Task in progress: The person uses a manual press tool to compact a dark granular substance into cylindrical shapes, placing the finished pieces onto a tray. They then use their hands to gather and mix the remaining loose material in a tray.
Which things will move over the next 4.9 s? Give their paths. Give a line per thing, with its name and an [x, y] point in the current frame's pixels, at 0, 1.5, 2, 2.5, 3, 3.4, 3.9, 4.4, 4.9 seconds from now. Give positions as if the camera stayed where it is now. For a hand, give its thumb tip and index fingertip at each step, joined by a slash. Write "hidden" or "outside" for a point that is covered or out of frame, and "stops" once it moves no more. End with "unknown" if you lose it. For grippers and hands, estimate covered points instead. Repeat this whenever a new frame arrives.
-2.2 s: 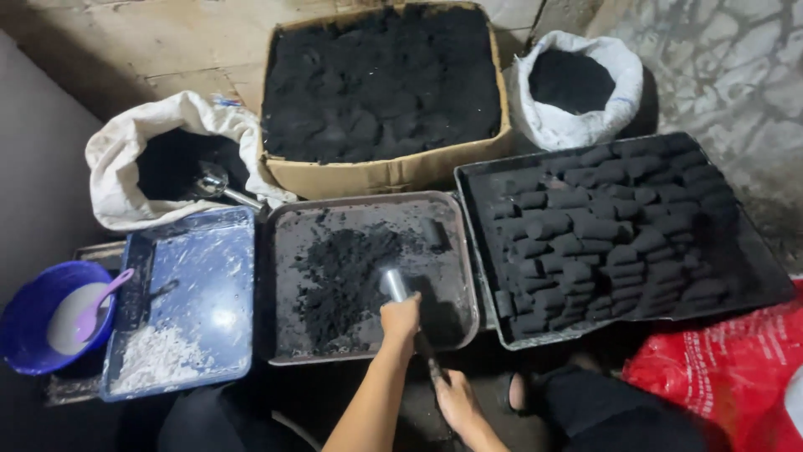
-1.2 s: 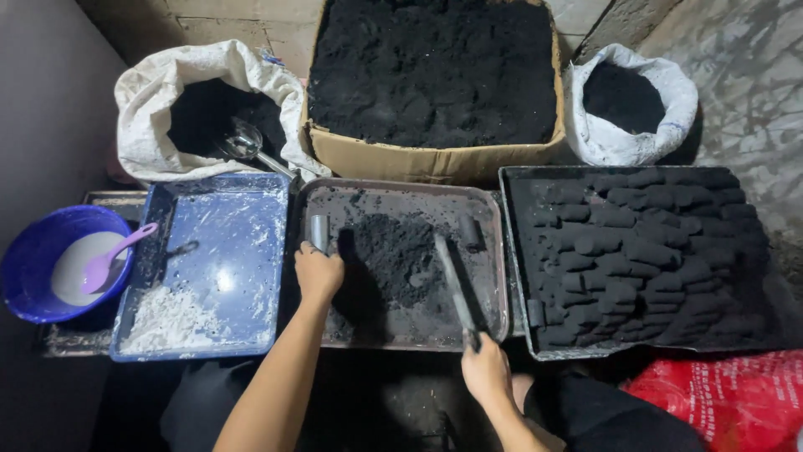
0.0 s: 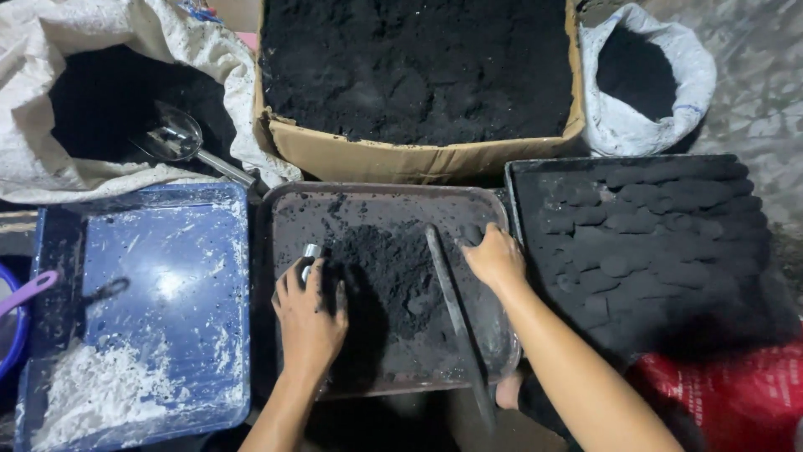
cylindrical charcoal briquette: [473, 236] [485, 250] [524, 208] [543, 185] [533, 195] [534, 193] [538, 186] [534, 192] [541, 195]
left hand: [338, 285]/[323, 259] [347, 301]/[334, 264] [350, 294]/[335, 265] [350, 296]/[337, 264] [350, 298]/[339, 264] [354, 294]/[342, 263] [353, 298]/[340, 263] stops
right hand: [461, 244]/[487, 234] [475, 239]/[489, 227] [512, 225]/[518, 203] [545, 198]/[541, 170] [546, 203]/[529, 181] [543, 203]/[527, 180] [541, 197]/[539, 183] [546, 197]/[522, 180] [547, 179]/[528, 167]

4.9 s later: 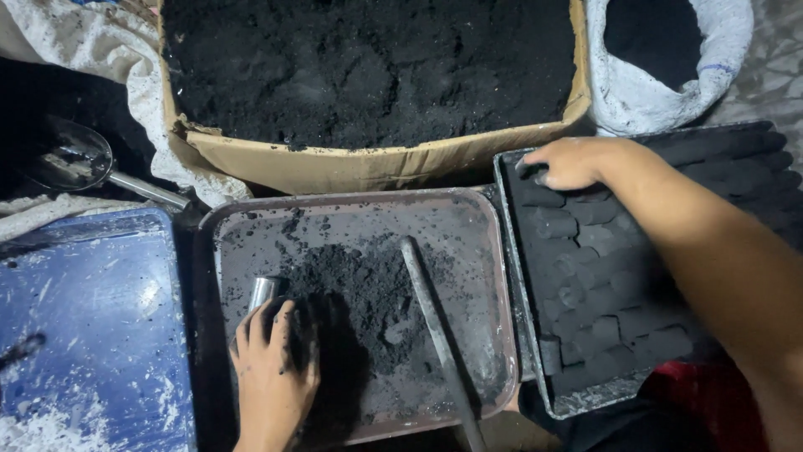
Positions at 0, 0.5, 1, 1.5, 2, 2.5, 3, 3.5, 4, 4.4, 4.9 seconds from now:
shiny metal tube mold: [261, 300] [260, 301] [260, 301] [258, 304] [210, 342] stops
long dark plunger rod: [440, 344] [440, 344] [440, 344] [440, 344] [435, 324] [489, 305] [483, 324] stops
left hand: [309, 345]/[291, 303] [311, 341]/[293, 305] [311, 345]/[289, 305] [310, 353]/[289, 307] [319, 404]/[285, 363] [340, 433]/[261, 397] [382, 386]/[312, 333] [376, 355]/[304, 271] [341, 360]/[337, 297] [326, 334]/[335, 284] [337, 369]/[308, 302]
right hand: [545, 178]/[522, 161] [545, 199]/[514, 193] [543, 203]/[519, 195] [537, 223]/[497, 200] [431, 355]/[447, 325] [480, 341]/[499, 316] [405, 329]/[439, 299] [390, 262]/[403, 226] [375, 341]/[355, 291] [385, 312]/[355, 283] [340, 322]/[334, 283]

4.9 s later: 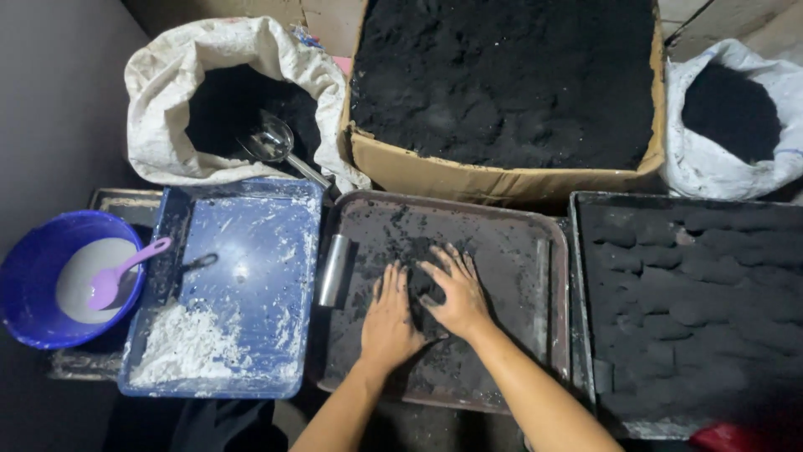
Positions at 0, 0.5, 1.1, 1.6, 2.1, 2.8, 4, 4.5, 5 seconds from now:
left hand: [415, 332]/[405, 271] [422, 316]/[423, 278] [442, 360]/[403, 284] [422, 303]/[424, 268] [433, 356]/[426, 280] [382, 387]/[405, 303] [422, 353]/[406, 264] [405, 312]/[419, 259] [406, 330]/[405, 261]
right hand: [421, 299]/[423, 265] [444, 286]/[428, 267] [442, 310]/[477, 265] [441, 291]/[431, 259] [447, 336]/[433, 286] [452, 376]/[448, 310] [429, 334]/[435, 265] [440, 310]/[424, 272] [424, 285]/[415, 248]

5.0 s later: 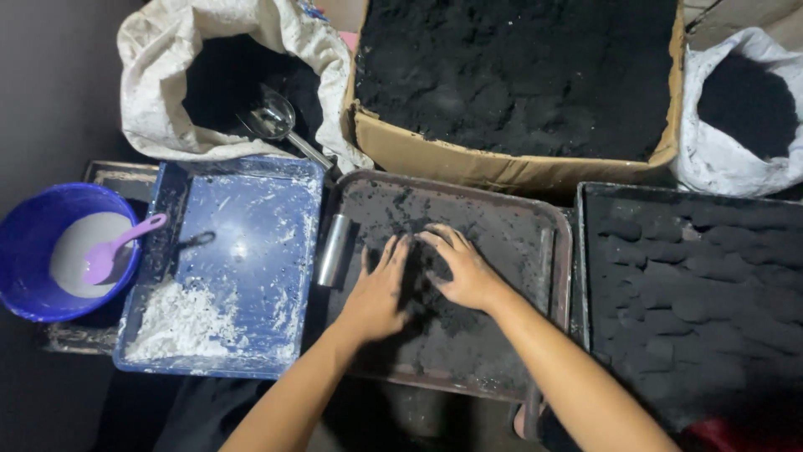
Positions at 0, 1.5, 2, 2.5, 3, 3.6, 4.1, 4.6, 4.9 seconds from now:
pile of loose charcoal mixture: [419, 274] [435, 272] [435, 270] [426, 277] [426, 280] [425, 277] [427, 266] [427, 283] [429, 280]
left hand: [407, 317]/[408, 247] [434, 308]/[416, 248] [433, 304]/[419, 250] [423, 307]/[418, 254] [416, 306]/[416, 272] [414, 303]/[412, 274] [428, 322]/[420, 260] [420, 311]/[416, 253] [416, 306]/[416, 258]
right hand: [427, 273]/[419, 235] [449, 276]/[463, 230] [436, 286]/[454, 249] [444, 280]/[435, 248] [435, 310]/[428, 258] [439, 301]/[432, 261] [430, 269]/[461, 234] [443, 329]/[430, 273] [454, 294]/[433, 264]

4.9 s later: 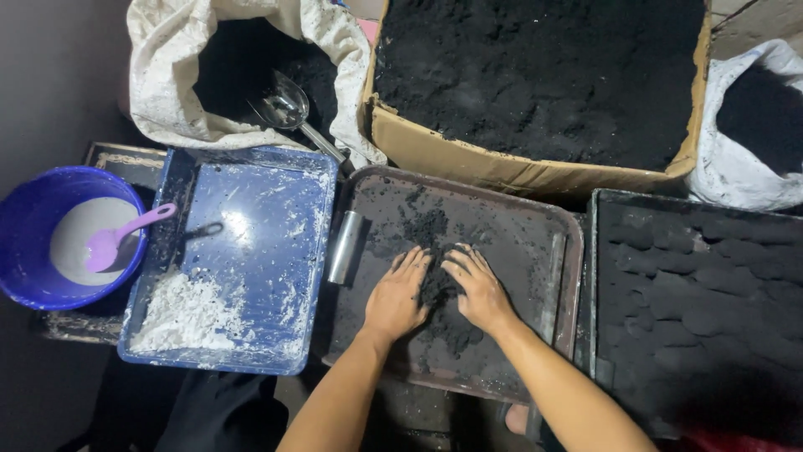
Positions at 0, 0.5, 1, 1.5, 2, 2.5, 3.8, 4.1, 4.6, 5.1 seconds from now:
pile of loose charcoal mixture: [438, 280] [435, 274] [432, 278] [434, 274] [423, 268] [425, 269] [437, 291] [436, 285] [442, 289] [427, 270]
left hand: [425, 306]/[427, 258] [441, 310]/[428, 253] [445, 325]/[431, 263] [446, 311]/[419, 249] [433, 291]/[421, 242] [422, 284]/[418, 252] [428, 342]/[434, 264] [418, 307]/[434, 252] [444, 238]/[431, 203] [422, 255]/[411, 222]
right hand: [461, 294]/[442, 264] [431, 275]/[433, 238] [437, 297]/[429, 259] [438, 294]/[437, 239] [424, 293]/[429, 246] [425, 275]/[429, 243] [442, 328]/[439, 275] [452, 292]/[437, 259] [425, 337]/[486, 291] [415, 315]/[434, 245]

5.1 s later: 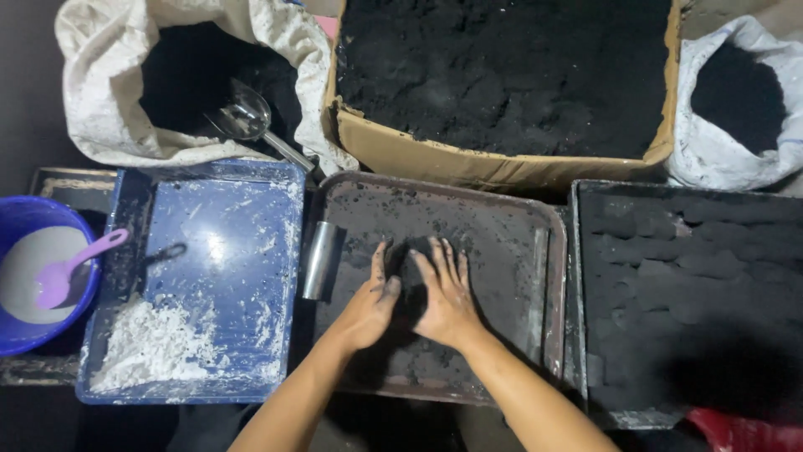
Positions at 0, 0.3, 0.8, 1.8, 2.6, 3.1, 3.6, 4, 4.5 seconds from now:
pile of loose charcoal mixture: [406, 281] [405, 273] [408, 273] [418, 283] [418, 279] [412, 272] [423, 279] [417, 280] [417, 284]
left hand: [397, 270]/[386, 233] [396, 266]/[380, 236] [396, 278]/[388, 244] [424, 343]/[407, 254] [397, 320]/[403, 252] [426, 339]/[406, 258] [386, 341]/[391, 250] [411, 313]/[407, 248] [400, 296]/[421, 261]
right hand: [399, 327]/[414, 253] [417, 303]/[415, 253] [396, 291]/[409, 255] [424, 297]/[415, 252] [401, 321]/[423, 246] [424, 284]/[415, 249] [423, 316]/[453, 262] [416, 282]/[419, 245] [436, 324]/[431, 281]

